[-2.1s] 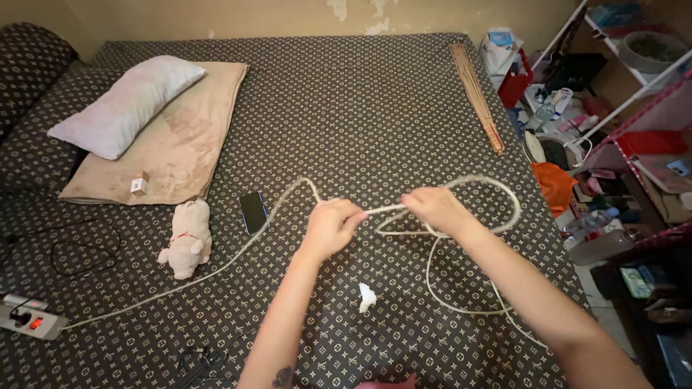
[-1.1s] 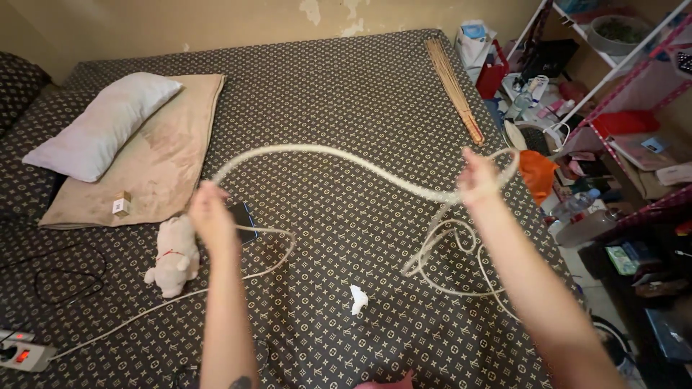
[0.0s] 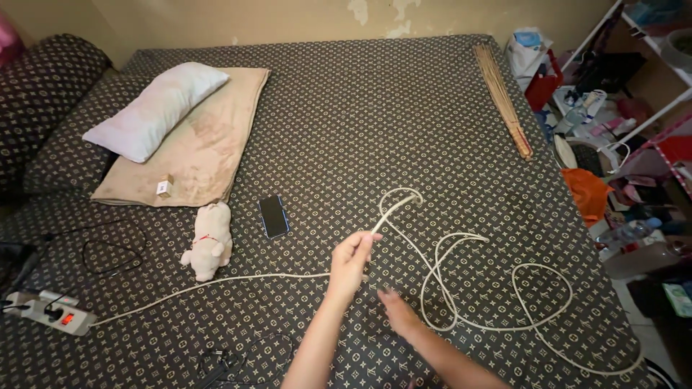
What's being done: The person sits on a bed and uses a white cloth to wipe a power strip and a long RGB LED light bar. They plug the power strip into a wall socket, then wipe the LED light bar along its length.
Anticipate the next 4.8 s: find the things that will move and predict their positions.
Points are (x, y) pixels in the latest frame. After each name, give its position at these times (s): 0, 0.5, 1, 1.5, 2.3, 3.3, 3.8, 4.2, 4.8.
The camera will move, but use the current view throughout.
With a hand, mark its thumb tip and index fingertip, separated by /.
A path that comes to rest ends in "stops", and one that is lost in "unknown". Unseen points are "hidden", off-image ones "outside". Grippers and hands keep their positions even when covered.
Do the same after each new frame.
white power strip cord: (398, 205) (391, 216) (389, 238) (393, 233) (381, 223) (371, 243) (375, 243) (373, 248) (403, 261)
small white cloth: (404, 263) (412, 223) (382, 225) (418, 237) (412, 216) (395, 244) (401, 239) (386, 246) (390, 246)
left hand: (368, 239)/(379, 238) (377, 237)/(385, 236) (378, 235)/(387, 234) (360, 238)/(365, 240) (343, 237)/(345, 239) (387, 248)/(384, 237) (396, 256)/(393, 238) (385, 246)/(392, 237) (378, 238)/(384, 237)
right hand: (384, 307)/(386, 290) (412, 220)/(411, 212) (399, 229)/(385, 220) (424, 216)/(423, 227) (422, 205)/(413, 210) (401, 232)/(400, 231) (411, 229)/(401, 232) (392, 244)/(381, 231) (401, 241)/(391, 230)

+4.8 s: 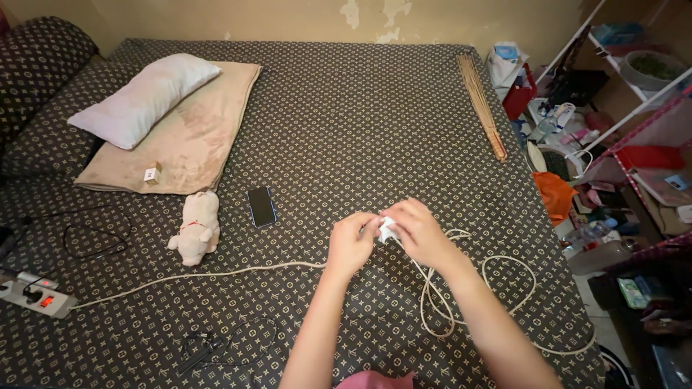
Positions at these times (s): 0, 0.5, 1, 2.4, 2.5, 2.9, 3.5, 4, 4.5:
white power strip cord: (398, 242) (414, 263) (377, 216) (372, 214) (374, 212) (364, 228) (361, 230) (374, 208) (370, 215)
small white cloth: (386, 229) (384, 231) (399, 222) (413, 231) (399, 230) (372, 235) (370, 232) (410, 207) (392, 210)
left hand: (375, 221)/(381, 220) (371, 224)/(374, 228) (357, 226)/(360, 231) (321, 237)/(325, 242) (333, 237)/(336, 242) (352, 229)/(354, 235) (350, 235)/(352, 239) (347, 228)/(352, 228) (356, 228)/(359, 227)
right hand: (396, 224)/(388, 214) (390, 230)/(381, 218) (405, 219)/(397, 211) (417, 217)/(415, 230) (405, 211)/(402, 227) (373, 210)/(374, 219) (368, 208)/(370, 220) (415, 202)/(408, 194) (403, 207)/(391, 193)

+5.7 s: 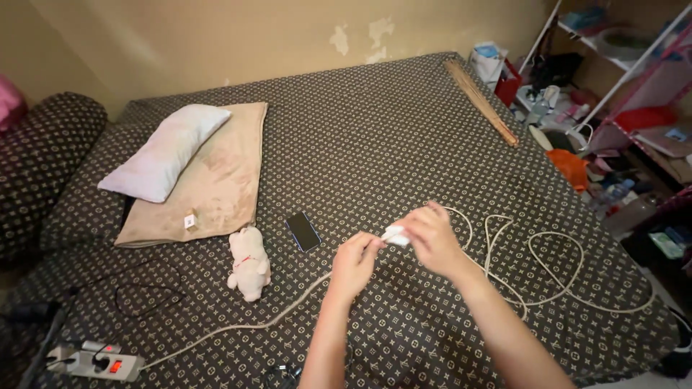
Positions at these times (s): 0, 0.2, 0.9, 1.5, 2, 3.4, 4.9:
white power strip cord: (383, 239) (388, 229) (383, 238) (373, 231) (374, 239) (381, 230) (398, 221)
small white cloth: (396, 234) (414, 224) (392, 243) (394, 231) (403, 237) (404, 230) hidden
left hand: (376, 241)/(380, 244) (368, 244)/(374, 247) (383, 242)/(386, 245) (354, 246)/(358, 252) (336, 254)/(341, 260) (351, 244)/(355, 256) (391, 208)/(388, 218)
right hand: (411, 231)/(398, 224) (423, 220)/(414, 215) (397, 239)/(386, 235) (401, 224)/(391, 221) (405, 217)/(405, 224) (404, 208)/(404, 219) (396, 189)/(400, 209)

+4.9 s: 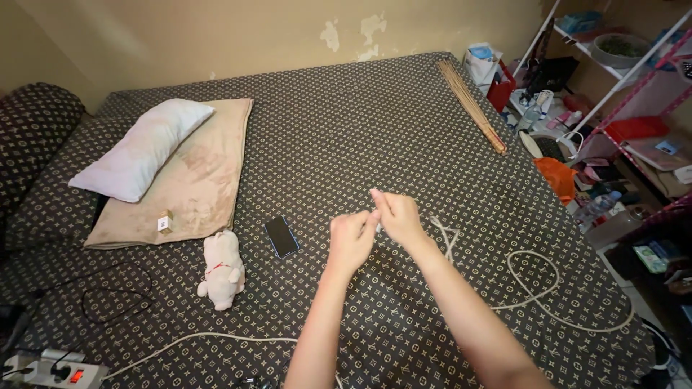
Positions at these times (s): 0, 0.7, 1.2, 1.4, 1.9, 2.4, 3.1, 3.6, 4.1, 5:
white power strip cord: (378, 225) (360, 152) (375, 196) (371, 203) (374, 207) (374, 209) (374, 210) (379, 219) (354, 219) (409, 242)
small white cloth: hidden (412, 206) (387, 223) (383, 229) (398, 237) (405, 273) (387, 230) (385, 272) (423, 259) (407, 180)
left hand: (371, 212)/(368, 222) (313, 200)/(281, 184) (367, 190)/(377, 189) (343, 179)/(350, 181) (349, 186)/(354, 187) (315, 176)/(321, 178) (371, 213)/(375, 197) (344, 188)/(362, 195) (234, 193)/(256, 192) (419, 245)/(433, 256)
right hand: (377, 192)/(381, 213) (413, 178)/(409, 201) (387, 206)/(382, 217) (389, 220)/(385, 226) (394, 224)/(391, 225) (396, 249)/(395, 254) (396, 216)/(397, 214) (375, 256)/(372, 264) (427, 244)/(424, 242) (411, 177)/(409, 153)

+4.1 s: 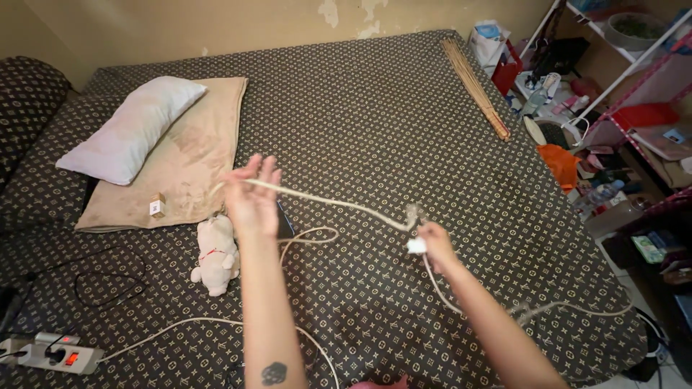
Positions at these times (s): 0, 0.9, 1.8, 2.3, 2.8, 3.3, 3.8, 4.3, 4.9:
white power strip cord: (348, 205) (403, 229) (383, 149) (358, 189) (375, 159) (398, 181) (438, 184) (412, 168) (398, 178)
small white cloth: (416, 245) (402, 166) (426, 196) (428, 195) (430, 194) (433, 194) (457, 206) (493, 230) (499, 205)
left hand: (224, 177)/(247, 177) (412, 232)/(426, 243) (336, 155)/(350, 172) (354, 157)/(363, 172) (300, 186)/(307, 193) (360, 221)/(368, 213) (428, 189)/(436, 205) (333, 138)/(343, 155) (285, 141)/(298, 154)
right hand: (421, 230)/(418, 228) (406, 163)/(404, 139) (423, 180)/(423, 178) (378, 213)/(372, 214) (435, 160)/(437, 158) (420, 180)/(425, 184) (443, 197)/(444, 196) (489, 216)/(496, 212) (494, 185)/(502, 189)

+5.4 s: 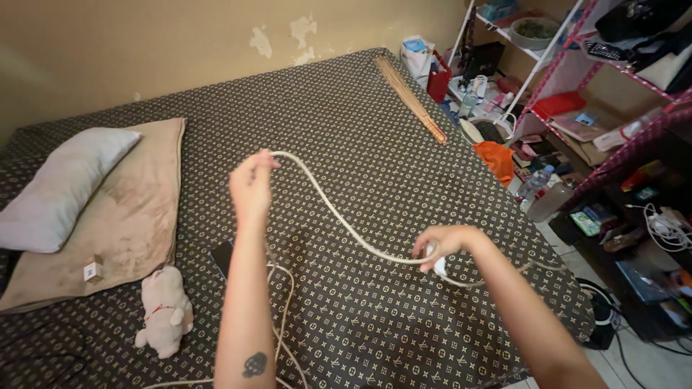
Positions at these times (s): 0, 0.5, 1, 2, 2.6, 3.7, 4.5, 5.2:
white power strip cord: (346, 225) (371, 186) (363, 206) (368, 232) (362, 182) (345, 210) (346, 222) (318, 226)
small white cloth: (438, 261) (394, 204) (420, 212) (436, 235) (429, 192) hidden hidden (387, 226)
left hand: (265, 154)/(276, 164) (354, 187)/(355, 201) (309, 223)/(311, 222) (306, 231)/(306, 231) (304, 228)/(310, 233) (292, 230)/(297, 232) (256, 244)/(260, 245) (261, 249)/(261, 250)
right hand: (425, 271)/(415, 259) (390, 182)/(387, 186) (417, 188)/(419, 187) (423, 212)/(432, 208) (425, 157)/(424, 172) (390, 193)/(397, 199) (420, 183)/(429, 185) (365, 195)/(377, 204)

